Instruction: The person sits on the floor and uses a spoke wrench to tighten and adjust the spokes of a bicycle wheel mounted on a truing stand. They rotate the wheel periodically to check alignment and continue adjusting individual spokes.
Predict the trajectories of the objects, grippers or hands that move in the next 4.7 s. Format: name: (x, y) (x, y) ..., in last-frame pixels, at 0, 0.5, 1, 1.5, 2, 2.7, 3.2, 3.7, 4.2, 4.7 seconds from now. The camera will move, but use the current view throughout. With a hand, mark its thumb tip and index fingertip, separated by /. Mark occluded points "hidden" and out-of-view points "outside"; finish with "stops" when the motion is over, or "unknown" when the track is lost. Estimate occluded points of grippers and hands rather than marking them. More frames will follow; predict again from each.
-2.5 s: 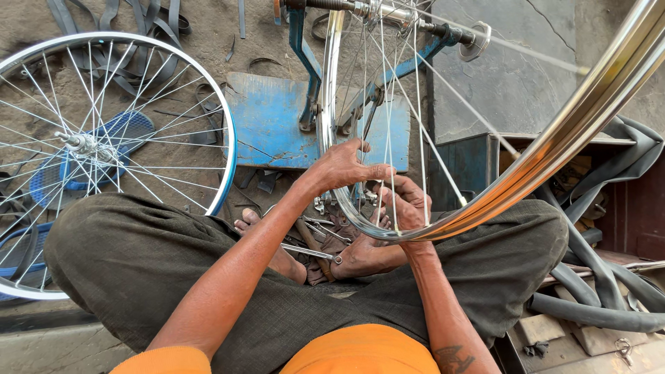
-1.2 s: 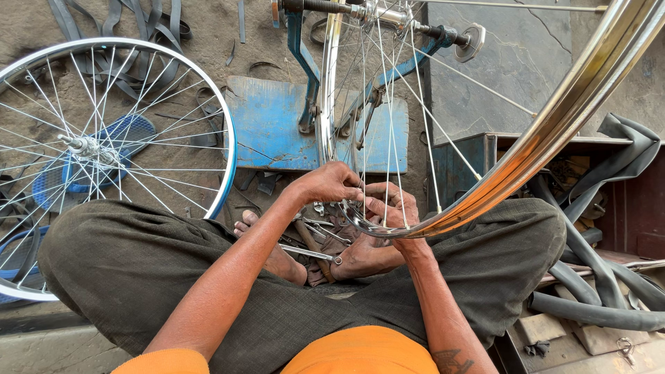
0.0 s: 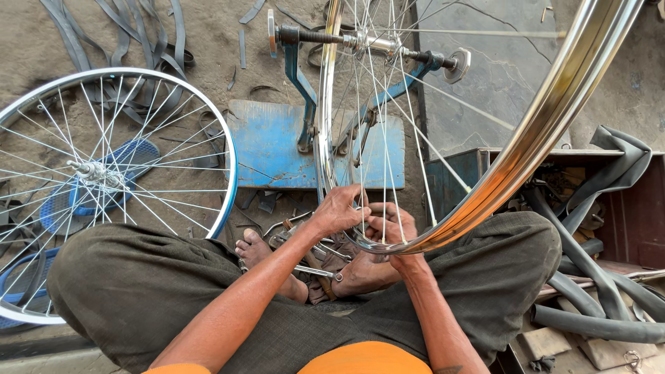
chrome spoked bicycle wheel: (378, 46) (380, 41) (380, 44) (385, 49) (381, 51) (379, 52) (365, 43) (365, 110) (348, 62) (384, 57)
small round metal spoke wrench: (363, 213) (381, 228) (372, 227) (370, 227) (365, 225) (360, 216) (357, 220) hidden hidden hidden
left hand: (367, 212)/(361, 204) (371, 229)/(391, 218) (370, 226)/(383, 218) (370, 231)/(381, 220) (362, 230)/(367, 217) (349, 174)/(346, 164) (301, 188)/(290, 184) (311, 222)/(305, 222) (295, 203)/(293, 203) (299, 199)/(300, 207)
right hand: (371, 217)/(368, 205) (404, 208)/(400, 196) (391, 212)/(384, 201) (380, 212)/(372, 203) (380, 214)/(370, 206) (359, 219)/(354, 204) (355, 223)/(354, 216) (369, 207)/(361, 203) (410, 214)/(394, 205) (502, 250)/(475, 200)

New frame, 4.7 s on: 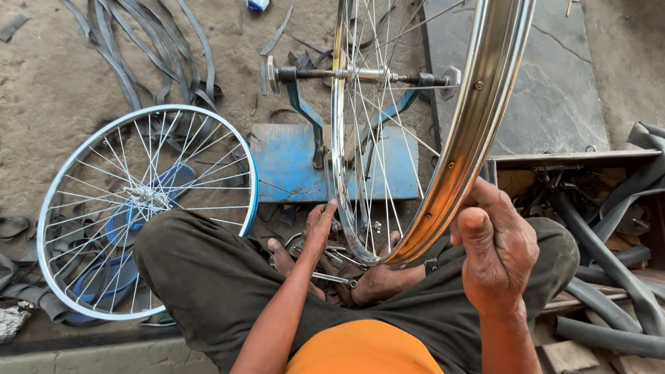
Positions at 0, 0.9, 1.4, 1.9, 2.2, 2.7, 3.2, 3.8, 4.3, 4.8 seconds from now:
chrome spoked bicycle wheel: (370, 76) (373, 70) (373, 69) (373, 68) (377, 69) (374, 71) (382, 65) (377, 69) (375, 73) (352, 78)
right hand: (469, 214)/(457, 180) (378, 273)/(369, 245) (370, 266)/(370, 238) (370, 258)/(370, 238) (371, 259)/(371, 239) (366, 259)/(368, 239) (374, 255)/(377, 236) (374, 255)/(371, 240) (368, 259)/(368, 244) (382, 266)/(388, 237)

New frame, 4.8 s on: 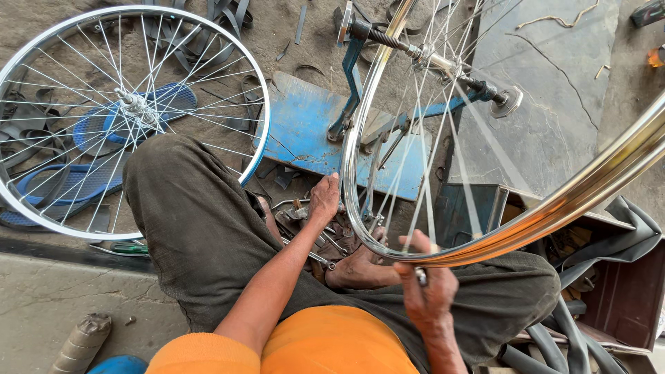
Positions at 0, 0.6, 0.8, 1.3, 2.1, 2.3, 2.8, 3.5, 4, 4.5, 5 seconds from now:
small round metal spoke wrench: (421, 276) hidden hidden hidden hidden hidden hidden hidden hidden hidden (438, 287)
right hand: (399, 261)/(413, 234) (502, 270)/(512, 233) (502, 267)/(514, 231) (485, 250)/(489, 227) (364, 258)/(368, 233) (363, 257)/(371, 237) (366, 246)/(377, 226) (361, 242)/(374, 221) (369, 237)/(368, 222) (374, 240)/(371, 224) (414, 269)/(426, 248)

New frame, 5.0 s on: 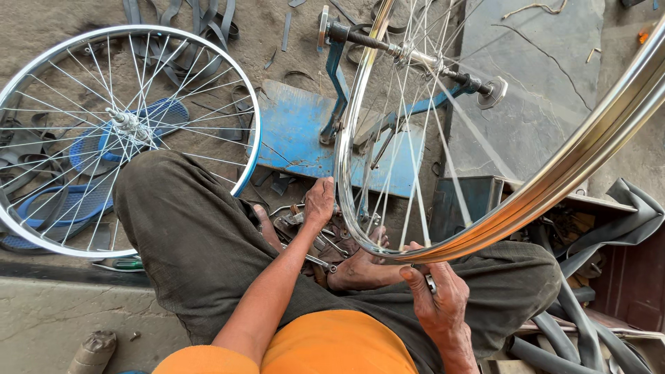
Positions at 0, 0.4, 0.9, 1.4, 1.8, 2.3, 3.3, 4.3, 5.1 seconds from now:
small round metal spoke wrench: (430, 283) hidden hidden hidden hidden hidden (382, 215) (370, 209) (370, 213)
left hand: (330, 177)/(329, 184) (330, 178)/(330, 183) (331, 179)/(328, 182) (374, 175)/(360, 149) (385, 179)/(367, 153) (400, 190)/(382, 172) (400, 192)/(381, 178) (383, 175)/(383, 183) (382, 179)/(381, 189)
right hand: (405, 266)/(415, 244) (413, 263)/(414, 246) (384, 258)/(385, 242) (377, 259)/(377, 240) (378, 257)/(377, 240) (375, 255)/(374, 240) (389, 222)/(389, 205) (375, 221)/(378, 201) (381, 222)/(382, 210)

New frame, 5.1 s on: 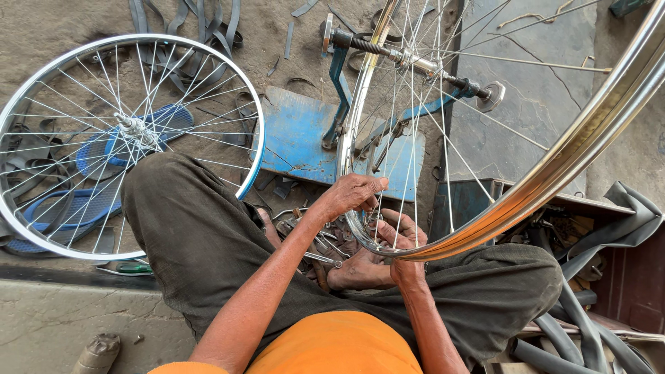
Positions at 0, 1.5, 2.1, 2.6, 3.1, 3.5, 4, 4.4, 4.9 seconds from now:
left hand: (384, 181)/(383, 191) (372, 225)/(374, 212) (366, 219)/(368, 206) (375, 222)/(357, 211) (382, 176)/(366, 160) (383, 171)/(373, 166) (439, 161)/(401, 180) (409, 181)/(382, 175) (374, 165)/(368, 161)
right hand: (383, 224)/(384, 212) (395, 222)/(394, 214) (385, 224)/(385, 218) (373, 226)/(375, 212) (382, 213)/(380, 205) (389, 216)/(387, 208) stops

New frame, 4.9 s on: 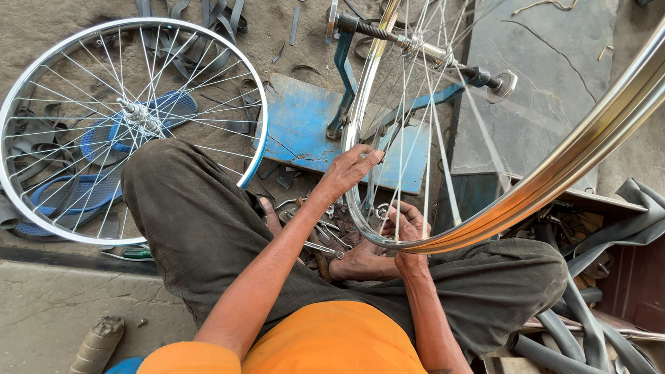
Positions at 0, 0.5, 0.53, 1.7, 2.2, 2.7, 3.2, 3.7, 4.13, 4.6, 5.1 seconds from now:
small round metal spoke wrench: (383, 212) (384, 211) (383, 211) (381, 212) (391, 215) (469, 252) hidden hidden hidden hidden hidden
left hand: (377, 157)/(371, 154) (388, 150)/(378, 139) (388, 150)/(377, 139) (391, 153)/(378, 139) (384, 156)/(385, 160) (336, 162)/(330, 165) (329, 167)/(332, 190) stops
right hand: (395, 210)/(393, 204) (393, 210)/(392, 203) (393, 210)/(393, 203) (393, 211)/(391, 204) (404, 213)/(400, 203) (493, 209)/(478, 206) (467, 242)/(464, 225) (367, 263)/(358, 248) (363, 262)/(358, 250) (360, 259)/(358, 243) (364, 247)/(368, 226)

